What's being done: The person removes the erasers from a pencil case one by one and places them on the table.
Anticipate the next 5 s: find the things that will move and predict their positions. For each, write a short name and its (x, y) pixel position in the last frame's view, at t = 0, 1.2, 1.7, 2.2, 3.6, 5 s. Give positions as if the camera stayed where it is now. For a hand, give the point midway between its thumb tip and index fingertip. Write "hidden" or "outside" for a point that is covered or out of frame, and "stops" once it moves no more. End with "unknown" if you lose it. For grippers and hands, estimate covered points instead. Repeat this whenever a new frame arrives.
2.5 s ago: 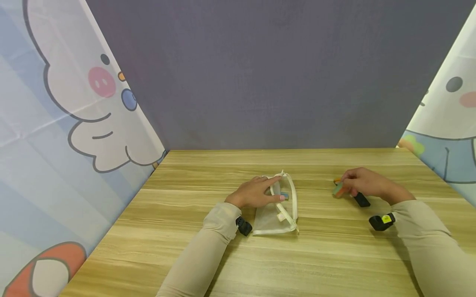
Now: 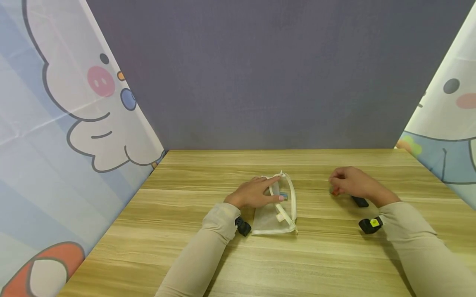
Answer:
right hand: (332, 183) (307, 182) (297, 186) (289, 188) (280, 198) (283, 201)

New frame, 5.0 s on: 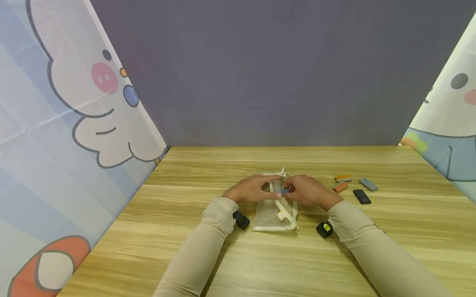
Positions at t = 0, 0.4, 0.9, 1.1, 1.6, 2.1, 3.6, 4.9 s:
light blue eraser: (284, 191) (285, 190) (284, 190) (284, 190) (285, 189) (285, 187) (292, 172) (301, 172)
right hand: (285, 197) (285, 196) (285, 195) (286, 196) (286, 193) (287, 191) (298, 177) (307, 176)

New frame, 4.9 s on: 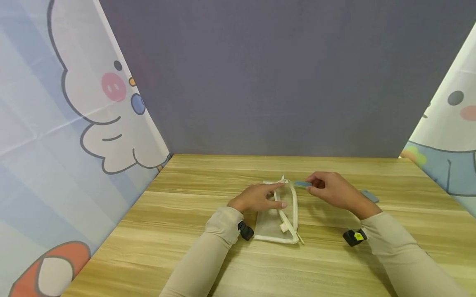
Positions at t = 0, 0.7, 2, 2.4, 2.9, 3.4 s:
light blue eraser: (302, 184) (308, 185) (331, 189) (342, 188) (353, 189) hidden
left hand: (288, 197) (288, 196) (274, 187) (268, 188) (263, 188) unknown
right hand: (308, 188) (314, 189) (339, 192) (351, 191) (361, 192) unknown

